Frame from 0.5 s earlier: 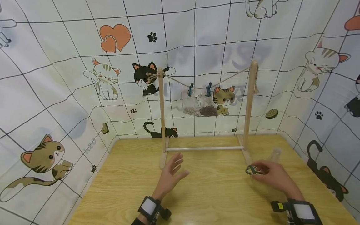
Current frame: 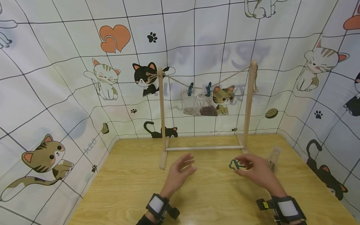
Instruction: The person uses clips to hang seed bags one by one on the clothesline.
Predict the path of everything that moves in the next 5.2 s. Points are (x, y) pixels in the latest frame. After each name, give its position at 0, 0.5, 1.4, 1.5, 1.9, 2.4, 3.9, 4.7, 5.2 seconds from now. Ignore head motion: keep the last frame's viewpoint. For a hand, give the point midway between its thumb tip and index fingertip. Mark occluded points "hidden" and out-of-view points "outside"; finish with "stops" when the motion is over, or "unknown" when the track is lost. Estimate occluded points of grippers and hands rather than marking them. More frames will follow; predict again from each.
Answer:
dark teal clip: (235, 164) (221, 166) (212, 166) (212, 165) (212, 164) (210, 164) (207, 166) (201, 164) (193, 161)
left hand: (195, 161) (206, 163) (210, 167) (209, 166) (210, 166) (210, 167) (205, 165) (200, 162) (192, 159)
right hand: (237, 165) (223, 166) (214, 165) (215, 163) (214, 163) (212, 165) (207, 168) (210, 165) (235, 148)

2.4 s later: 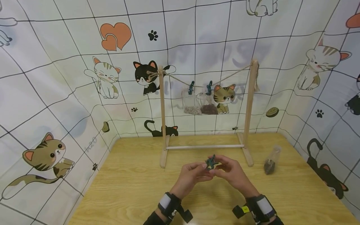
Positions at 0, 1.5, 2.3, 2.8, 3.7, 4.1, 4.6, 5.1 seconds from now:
dark teal clip: (211, 162) (207, 165) (202, 163) (194, 160) (188, 157) stops
left hand: (211, 166) (205, 164) (201, 161) (193, 157) (186, 155) stops
right hand: (213, 164) (208, 167) (210, 164) (236, 147) (285, 146) (282, 155) (277, 163) (277, 162)

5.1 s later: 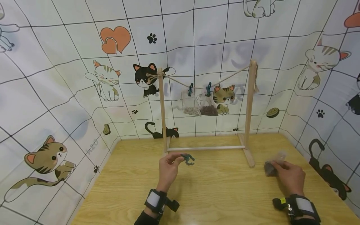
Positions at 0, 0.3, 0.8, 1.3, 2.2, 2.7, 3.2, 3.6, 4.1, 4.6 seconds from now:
dark teal clip: (188, 159) (188, 158) (191, 144) (197, 110) (214, 80) (221, 75) (226, 77) (227, 78) stops
clear bag of dark seeds: (274, 164) (272, 164) (259, 149) (246, 128) (236, 108) (234, 101) (231, 98) (229, 98) (227, 97) (226, 98)
left hand: (186, 157) (186, 156) (188, 141) (193, 106) (212, 74) (220, 66) (226, 70) (226, 70) (228, 72) (229, 73)
right hand: (279, 163) (274, 161) (259, 147) (246, 127) (235, 107) (232, 101) (230, 96) (227, 95) stops

